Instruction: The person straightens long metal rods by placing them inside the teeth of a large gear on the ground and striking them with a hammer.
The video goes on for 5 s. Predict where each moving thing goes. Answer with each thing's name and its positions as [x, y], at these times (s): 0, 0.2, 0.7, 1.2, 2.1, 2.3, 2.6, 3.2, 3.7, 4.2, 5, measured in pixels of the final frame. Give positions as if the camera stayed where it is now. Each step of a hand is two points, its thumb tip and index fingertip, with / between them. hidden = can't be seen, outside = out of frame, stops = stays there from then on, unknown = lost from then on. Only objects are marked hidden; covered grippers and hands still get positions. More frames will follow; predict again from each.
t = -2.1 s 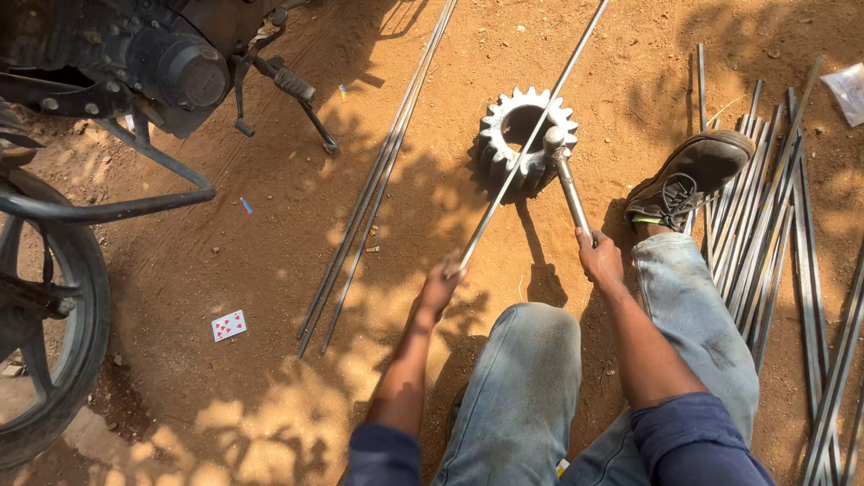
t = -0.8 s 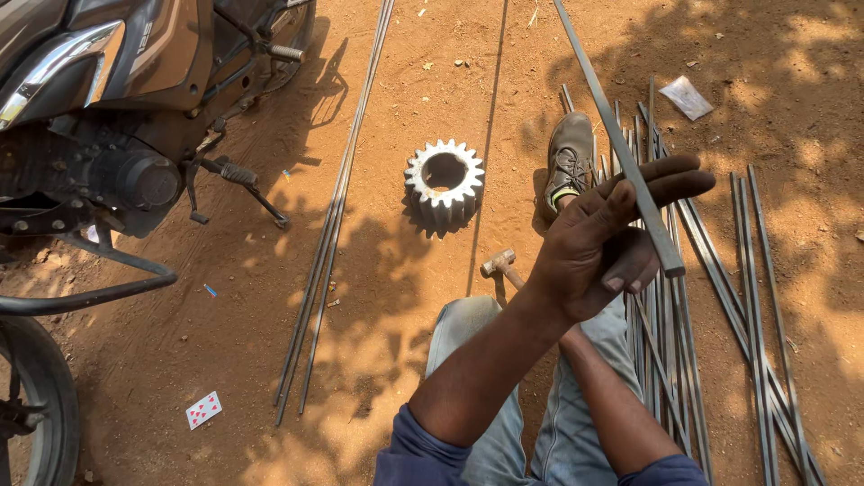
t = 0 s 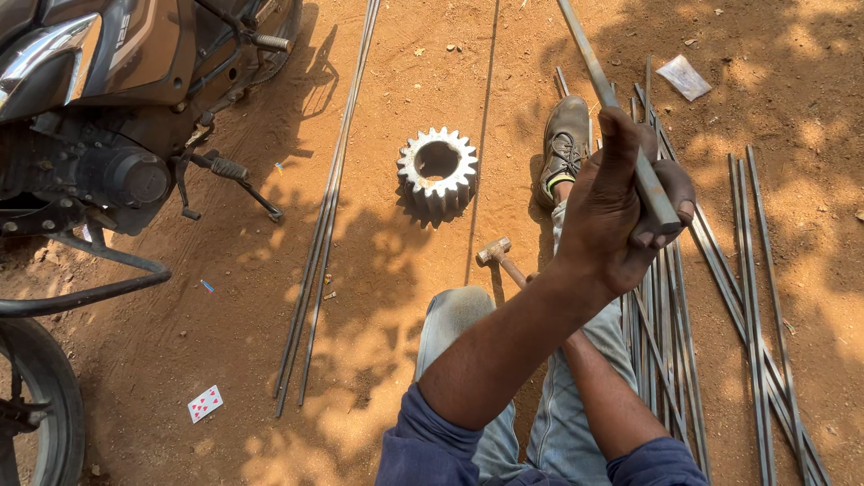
small sledge hammer: [513, 271] [518, 271] [526, 262] [498, 257] [496, 283] [496, 291] [501, 282] [536, 292] stops
long square metal rod: [614, 111] [619, 104] [468, 162] [439, 144] [350, 182] [322, 212] [320, 253] hidden hidden hidden hidden
long square metal rod: hidden hidden hidden hidden hidden hidden hidden [682, 297] [668, 346] [636, 197] [609, 158]
left hand: [608, 125]/[642, 174] [619, 112]/[664, 162] [432, 290]/[441, 315] [417, 309]/[421, 325] [329, 356]/[325, 364] [305, 382]/[290, 383] [441, 420]/[442, 381] outside outside outside/[615, 473] [557, 374]/[566, 386]
right hand: [526, 290]/[532, 288] [525, 292]/[535, 289] [529, 290]/[526, 276] [520, 281]/[525, 279] [516, 312]/[518, 298] [521, 317]/[516, 302] [526, 312]/[512, 299] [678, 373]/[686, 365] outside [647, 257]/[660, 239] [661, 352]/[670, 346]

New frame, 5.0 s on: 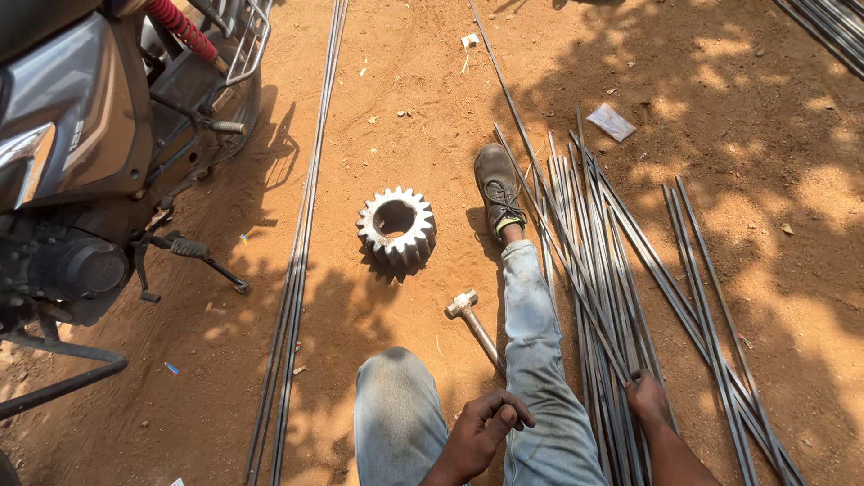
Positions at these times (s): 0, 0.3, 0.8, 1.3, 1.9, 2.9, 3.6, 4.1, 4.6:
small sledge hammer: [478, 331] [478, 331] [478, 331] [478, 331] [469, 326] [466, 324] hidden hidden [467, 294]
long square metal rod: [551, 200] [551, 182] [489, 189] [427, 195] [406, 228] [409, 200] [442, 155] [431, 142] [420, 196]
left hand: [511, 409]/[524, 420] [513, 390]/[522, 399] [503, 334]/[531, 340] [406, 331]/[412, 344] [396, 373]/[401, 385] [401, 367]/[405, 368] [456, 283]/[468, 290] [435, 177]/[463, 192] [420, 242]/[438, 251]
right hand: [625, 377]/[634, 370] [625, 360]/[629, 352] [507, 305]/[499, 302] [454, 293]/[438, 294] [466, 342]/[472, 339] [467, 356]/[478, 348] [481, 315]/[487, 308] [456, 288]/[467, 263] [456, 302]/[469, 295]

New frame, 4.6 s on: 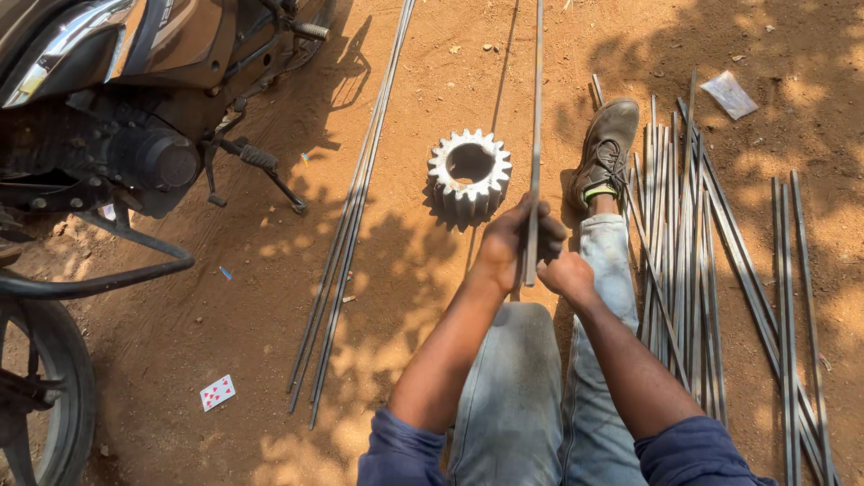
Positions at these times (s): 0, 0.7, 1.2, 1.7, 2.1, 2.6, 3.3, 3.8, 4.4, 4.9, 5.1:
small sledge hammer: [551, 257] [538, 267] [540, 279] [544, 157] [520, 141] [510, 158] [515, 179] [550, 213] [606, 236] [558, 224] [541, 220]
long square metal rod: [536, 142] [470, 225] [485, 184] [490, 176] [494, 171] [493, 171] [480, 197] [495, 188] [504, 136] [606, 142] [619, 128]
left hand: [524, 196]/[546, 209] [449, 353]/[440, 355] [475, 234]/[475, 241] [477, 236]/[481, 241] [480, 239]/[481, 244] [466, 301]/[473, 303] [438, 375]/[446, 379] [485, 255]/[481, 241] [467, 282]/[471, 287] [589, 253]/[608, 193] [604, 204]/[641, 191]
right hand: [532, 262]/[545, 256] [539, 285]/[549, 283] [548, 323]/[543, 319] [562, 234]/[556, 245] [545, 203]/[547, 212] [539, 204]/[546, 211] [535, 227]/[535, 240] [549, 259]/[545, 276] [566, 264]/[565, 231] [547, 249]/[549, 239] [551, 256]/[551, 245]

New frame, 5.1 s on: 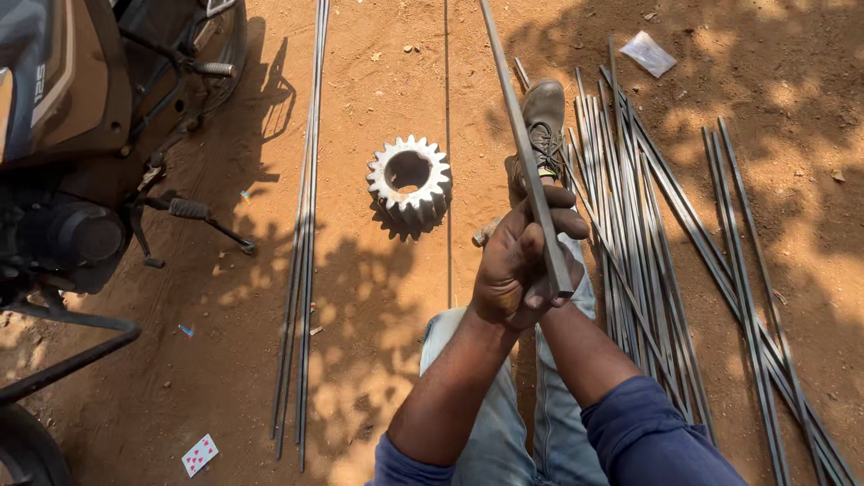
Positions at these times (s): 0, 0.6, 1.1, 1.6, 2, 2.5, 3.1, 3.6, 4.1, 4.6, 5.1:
small sledge hammer: [486, 235] [495, 243] [503, 245] [524, 267] [531, 229] [467, 182] [455, 184] [477, 243] [474, 266] [464, 253] [483, 279]
long square metal rod: [524, 146] [548, 111] [528, 97] [449, 125] [456, 146] [433, 204] [429, 211] [426, 209] [497, 152] [475, 162] [412, 251]
left hand: [524, 227]/[561, 205] [559, 161]/[594, 199] [534, 143]/[575, 170] [440, 309]/[443, 317] [450, 261]/[446, 265] [436, 261]/[436, 270] [431, 332]/[436, 338] [432, 326]/[437, 334] [493, 168]/[527, 191] [459, 188]/[505, 192] [408, 437]/[409, 438]
right hand: [510, 262]/[509, 251] [514, 266]/[507, 251] [522, 267]/[511, 247] [524, 279]/[523, 283] [546, 265]/[535, 283] [481, 225]/[483, 226] [477, 223]/[483, 225] [498, 279]/[505, 282] [497, 310]/[499, 304] [496, 305]/[505, 309] [501, 307]/[512, 312]

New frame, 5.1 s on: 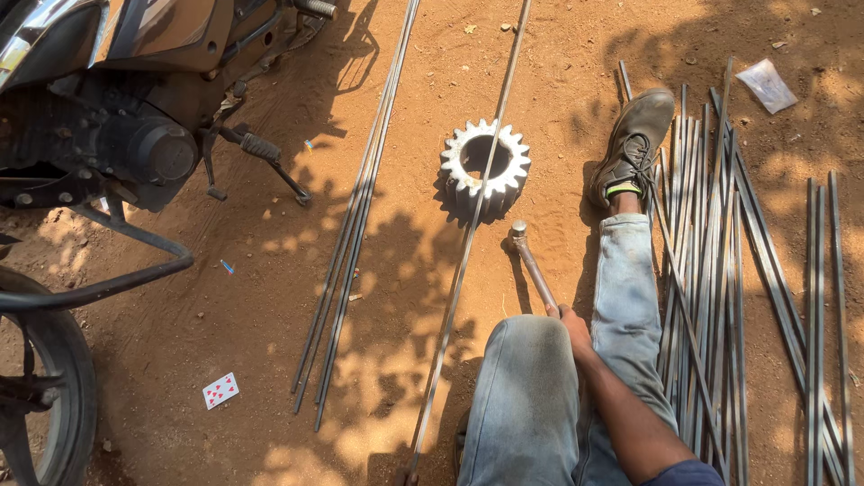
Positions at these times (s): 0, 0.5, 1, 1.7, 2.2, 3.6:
small sledge hammer: [536, 274] [538, 275] [583, 146] [553, 126] [547, 221] [565, 261]
long square metal rod: [471, 229] [481, 191] [496, 185] [492, 204] [464, 240] [466, 238]
left hand: [430, 411]/[429, 411] [464, 279]/[461, 268] [462, 309]/[463, 304] [443, 381]/[445, 375] [422, 346]/[418, 349] [418, 347]/[416, 350]
right hand: [550, 307]/[557, 314] [553, 310]/[557, 331] [586, 218]/[578, 217] [564, 190]/[563, 197] [561, 262]/[558, 280] [580, 284]/[570, 308]

